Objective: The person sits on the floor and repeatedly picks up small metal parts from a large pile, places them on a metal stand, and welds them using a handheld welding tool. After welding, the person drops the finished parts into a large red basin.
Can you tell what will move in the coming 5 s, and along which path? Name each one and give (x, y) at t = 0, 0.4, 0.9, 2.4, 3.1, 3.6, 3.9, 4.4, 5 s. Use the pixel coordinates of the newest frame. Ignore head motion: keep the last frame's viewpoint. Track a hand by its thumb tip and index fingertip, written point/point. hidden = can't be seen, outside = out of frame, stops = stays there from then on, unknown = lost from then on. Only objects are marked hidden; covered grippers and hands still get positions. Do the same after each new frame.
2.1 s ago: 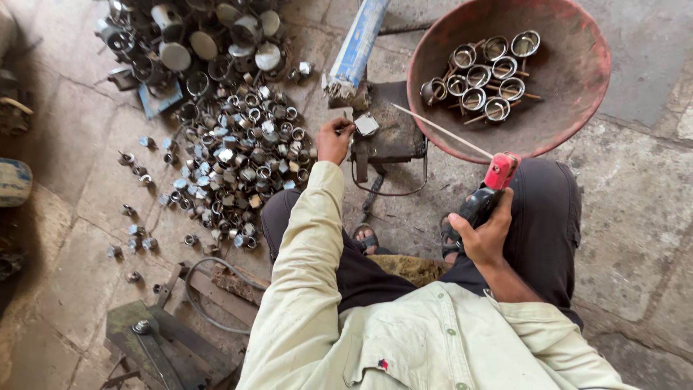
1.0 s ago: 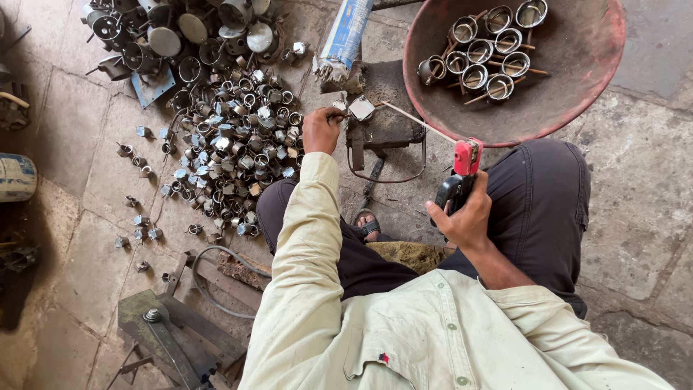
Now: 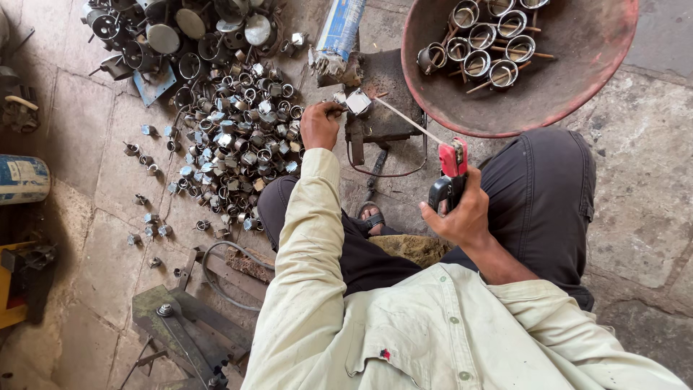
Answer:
red and black welding electrode holder: (450, 175) (447, 173) (463, 166) (467, 161) (467, 163) (466, 162) (472, 161) (464, 162) (476, 162)
right hand: (424, 201)/(454, 170) (421, 203)/(453, 169) (433, 193)/(458, 170) (436, 187)/(461, 166) (433, 189)/(459, 172) (433, 189)/(458, 166) (436, 187)/(463, 166) (431, 189)/(458, 167) (439, 188)/(466, 168)

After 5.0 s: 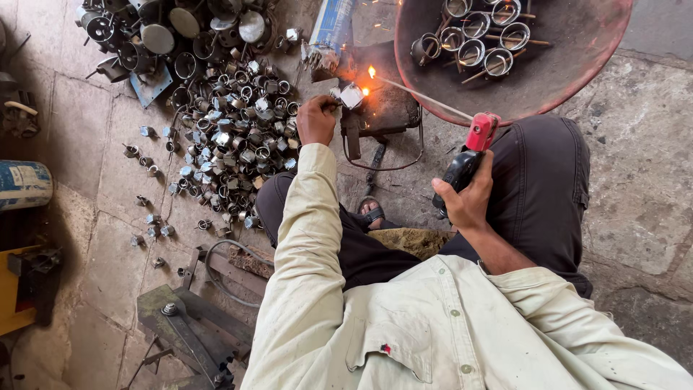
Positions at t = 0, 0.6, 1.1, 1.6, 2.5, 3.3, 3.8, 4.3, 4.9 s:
red and black welding electrode holder: (472, 153) (486, 153) (610, 166) (592, 145) (536, 145) (463, 179) (434, 179) (426, 175) (424, 174)
small metal cap with pin: (351, 96) (330, 105) (253, 110) (253, 110) hidden hidden hidden hidden hidden
small metal cap with pin: (426, 48) (426, 48) (426, 48) (379, 75) (319, 112) (339, 107) stops
left hand: (326, 108)/(333, 102) (313, 117)/(313, 106) (362, 100)/(351, 69) (419, 58)/(424, 43) (294, 90)/(285, 82) (317, 118)/(326, 107) (321, 116)/(323, 104) (323, 117)/(327, 113) (323, 120)/(329, 110)
right hand: (435, 179)/(462, 159) (443, 177)/(474, 158) (561, 179)/(601, 149) (549, 168)/(580, 128) (493, 175)/(527, 137) (421, 200)/(456, 170) (405, 204)/(439, 167) (399, 202)/(429, 160) (399, 200)/(429, 155)

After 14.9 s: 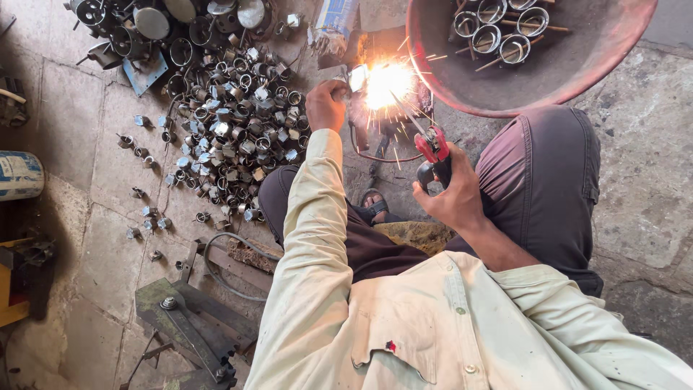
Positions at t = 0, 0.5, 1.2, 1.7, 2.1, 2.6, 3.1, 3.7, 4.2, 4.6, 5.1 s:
red and black welding electrode holder: (434, 161) (436, 158) (435, 159) (434, 157) (445, 158) (466, 150) (479, 148) (655, 138) (644, 131) (637, 131) (491, 147)
small metal cap with pin: (358, 78) (359, 78) (359, 77) (359, 77) (358, 78) (358, 81) (343, 84) (246, 45) hidden hidden hidden
small metal cap with pin: (514, 49) (514, 49) (514, 49) (514, 49) (514, 49) (514, 49) (514, 49) (514, 49) (514, 60) (424, 77) (369, 87)
left hand: (342, 91)/(344, 86) (346, 93)/(343, 87) (337, 92)/(344, 87) (339, 90)/(345, 86) (339, 90)/(343, 85) (336, 92)/(338, 85) (322, 90)/(323, 92) (454, 98)/(468, 72) (501, 71)/(524, 48) (405, 82)/(404, 74) (353, 97)/(352, 86)
right hand: (416, 184)/(439, 143) (416, 181)/(442, 142) (415, 182)/(438, 139) (415, 182)/(438, 139) (419, 178)/(448, 139) (427, 169)/(468, 141) (434, 166)/(477, 141) (611, 151)/(653, 112) (600, 150)/(640, 110) (590, 146)/(635, 109) (448, 172)/(480, 142)

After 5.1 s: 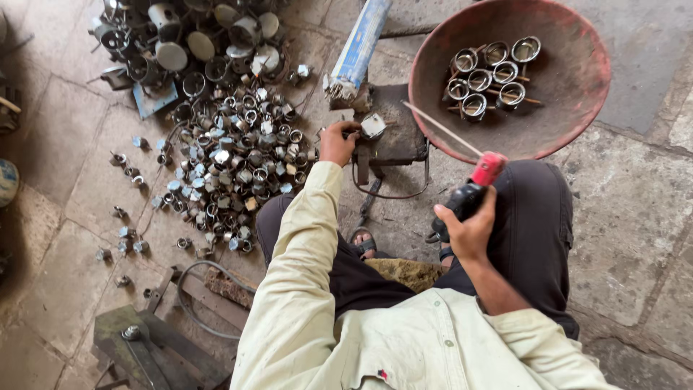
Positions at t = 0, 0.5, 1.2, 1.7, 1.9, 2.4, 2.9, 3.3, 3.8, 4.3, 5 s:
red and black welding electrode holder: (476, 186) (458, 187) (457, 184) (447, 186) (445, 186) (443, 188) (442, 190) (439, 186) (440, 184) (444, 181) (446, 182)
right hand: (438, 205)/(468, 181) (426, 207)/(459, 184) (426, 206)/(456, 180) (422, 209)/(451, 176) (421, 209)/(449, 174) (419, 210)/(451, 172) (417, 210)/(449, 171) (414, 210)/(443, 170) (415, 208)/(446, 169) (417, 204)/(445, 172) (420, 205)/(445, 177)

